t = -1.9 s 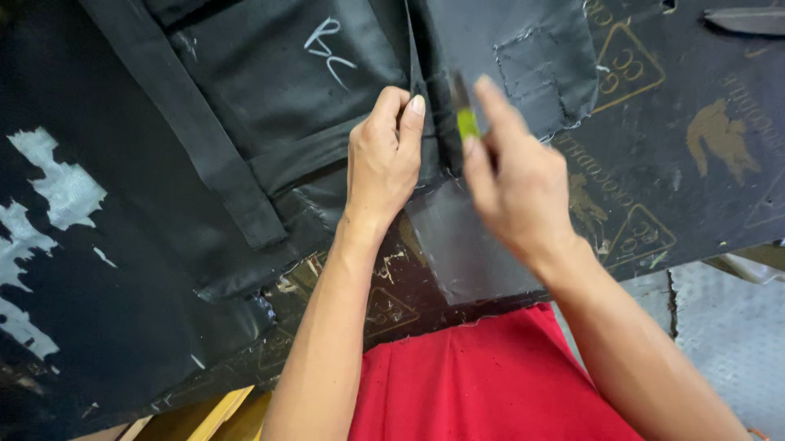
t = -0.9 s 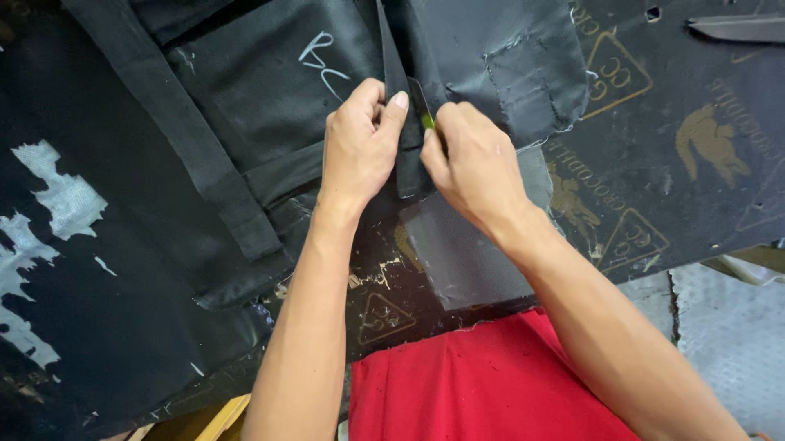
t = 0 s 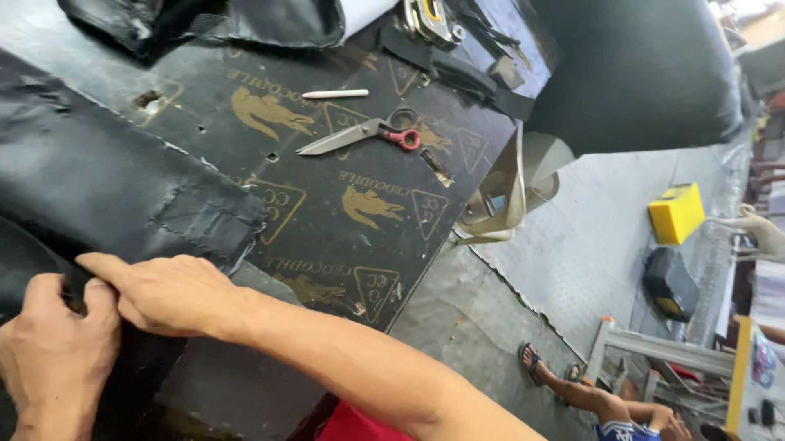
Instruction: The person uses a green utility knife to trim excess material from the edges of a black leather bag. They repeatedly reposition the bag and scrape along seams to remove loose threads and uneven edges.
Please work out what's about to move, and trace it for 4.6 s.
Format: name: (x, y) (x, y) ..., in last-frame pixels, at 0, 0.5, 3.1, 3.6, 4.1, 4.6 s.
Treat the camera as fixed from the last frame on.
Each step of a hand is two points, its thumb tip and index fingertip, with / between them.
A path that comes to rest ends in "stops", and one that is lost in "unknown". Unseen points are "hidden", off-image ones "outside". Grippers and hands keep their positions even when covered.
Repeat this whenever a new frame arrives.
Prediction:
black leather bag panel marked BC: (24, 233) outside hidden hidden outside outside
right hand: (33, 270)/outside (36, 268)/(5, 221) (101, 289)/(101, 269) (90, 270)/(115, 259) (101, 262)/(93, 242) (78, 295)/(91, 287)

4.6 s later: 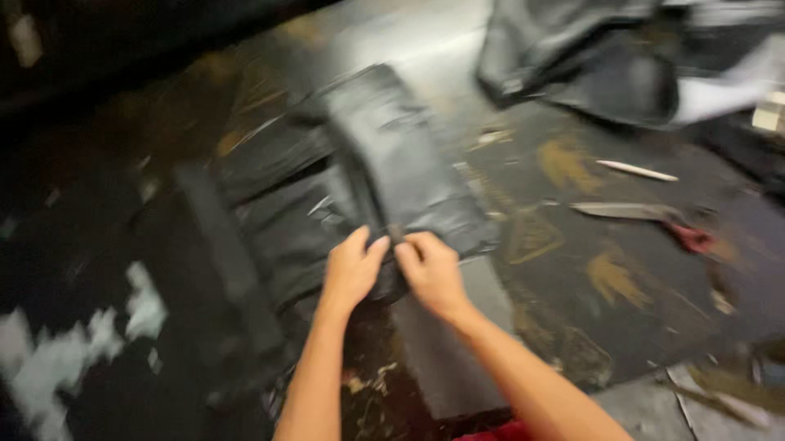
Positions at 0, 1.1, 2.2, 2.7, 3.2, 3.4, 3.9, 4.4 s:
green utility knife: (397, 238) (386, 245) hidden (397, 234) (392, 263) stops
left hand: (382, 237)/(366, 238) (378, 254)/(367, 255) (377, 257)/(364, 262) (373, 253)/(365, 256) (369, 248)/(364, 254) (373, 249)/(365, 256) stops
right hand: (402, 244)/(405, 242) (384, 250)/(389, 234) (380, 245)/(381, 230) (394, 245)/(395, 223) (391, 268)/(394, 238) (392, 270)/(395, 242) (390, 273)/(389, 249) (390, 269)/(388, 245)

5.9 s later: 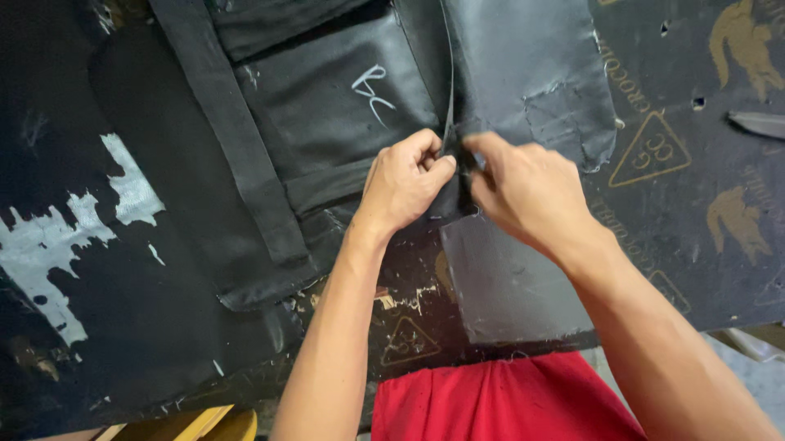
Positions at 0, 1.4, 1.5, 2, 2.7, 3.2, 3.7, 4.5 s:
black leather bag panel marked BC: (372, 93) (390, 78) (391, 77) (396, 79) (397, 79) (401, 80) stops
green utility knife: (476, 165) (519, 136) (516, 137) (497, 144) (496, 169) (498, 170) (495, 171) (537, 143)
left hand: (451, 160)/(434, 163) (479, 128)/(463, 135) (485, 126)/(469, 131) (478, 133)/(460, 138) (468, 132)/(454, 139) (466, 134)/(456, 141) (468, 129)/(453, 140) (496, 152)/(483, 121)
right hand: (474, 171)/(471, 140) (520, 125)/(527, 125) (516, 130)/(525, 138) (497, 150)/(517, 160) (493, 156)/(514, 164) (495, 162)/(515, 168) (491, 167)/(510, 171) (541, 128)/(534, 156)

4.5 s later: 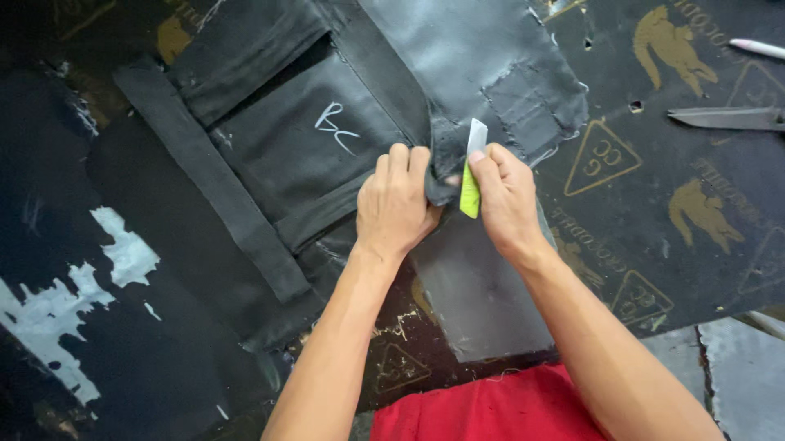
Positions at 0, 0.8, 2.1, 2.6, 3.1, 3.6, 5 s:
black leather bag panel marked BC: (335, 127) (333, 122) (333, 120) (332, 119) (330, 118) (329, 135) (329, 156)
green utility knife: (472, 169) (440, 197) (440, 191) (449, 192) (474, 108) (466, 135) (422, 205)
left hand: (435, 183)/(415, 158) (422, 143)/(400, 156) (409, 136)/(394, 159) (413, 137)/(395, 158) (422, 169)/(426, 151) (411, 131)/(390, 151) (386, 180)/(379, 200)
right hand: (473, 155)/(473, 181) (436, 183)/(453, 195) (435, 181)/(448, 196) (448, 177)/(465, 190) (474, 97)/(466, 99) (460, 140)/(462, 139) (426, 210)/(418, 183)

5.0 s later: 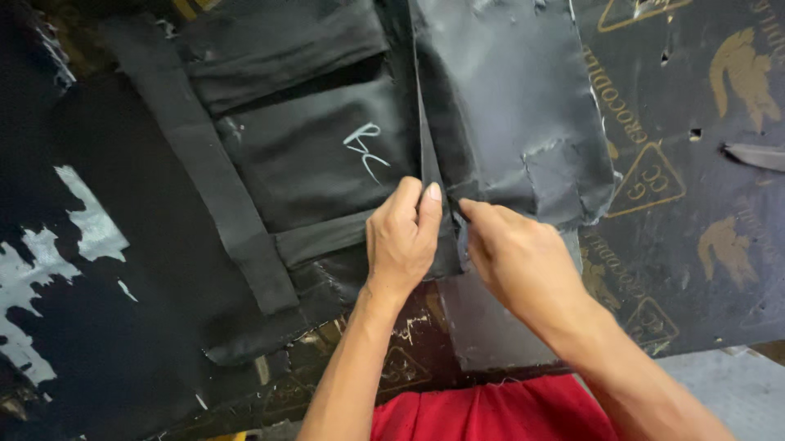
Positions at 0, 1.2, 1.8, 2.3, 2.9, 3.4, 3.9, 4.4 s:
black leather bag panel marked BC: (364, 151) (390, 210) (383, 203) (381, 205) (377, 205) (458, 106) (493, 77) (493, 69)
green utility knife: (467, 223) (510, 155) (477, 132) (489, 129) (503, 124) (700, 139) (624, 165) (631, 128)
left hand: (427, 188)/(414, 207) (454, 71)/(426, 90) (438, 99)/(422, 120) (439, 104)/(424, 126) (450, 88)/(431, 113) (612, 130)/(619, 117) (624, 108)/(594, 111) (586, 122)/(558, 137)
right hand: (470, 229)/(466, 198) (514, 140)/(502, 138) (476, 148)/(477, 97) (465, 148)/(459, 96) (516, 144)/(515, 99) (711, 135)/(703, 132) (633, 154)/(624, 157) (633, 138)/(637, 138)

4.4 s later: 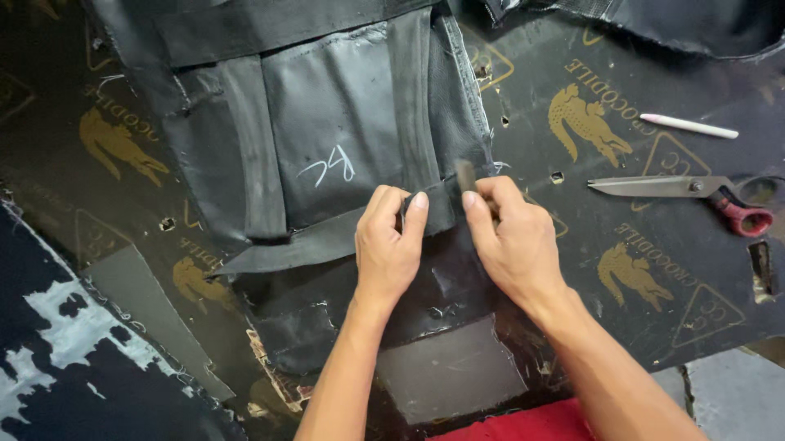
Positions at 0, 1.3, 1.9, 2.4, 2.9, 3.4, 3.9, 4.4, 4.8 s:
green utility knife: (469, 190) (529, 199) (487, 203) (458, 204) (445, 222) (439, 223) (460, 219) (477, 182) (481, 176)
left hand: (420, 195)/(408, 208) (479, 206)/(451, 173) (459, 187)/(444, 181) (440, 184)/(428, 187) (435, 185)/(424, 190) (427, 182)/(419, 188) (433, 186)/(432, 179) (450, 212)/(443, 204) (447, 220)/(448, 193)
right hand: (470, 199)/(479, 196) (545, 188)/(530, 188) (489, 196)/(484, 200) (458, 202)/(471, 213) (448, 205)/(459, 214) (444, 205)/(456, 215) (470, 203)/(471, 212) (461, 181)/(474, 169) (452, 186)/(477, 175)

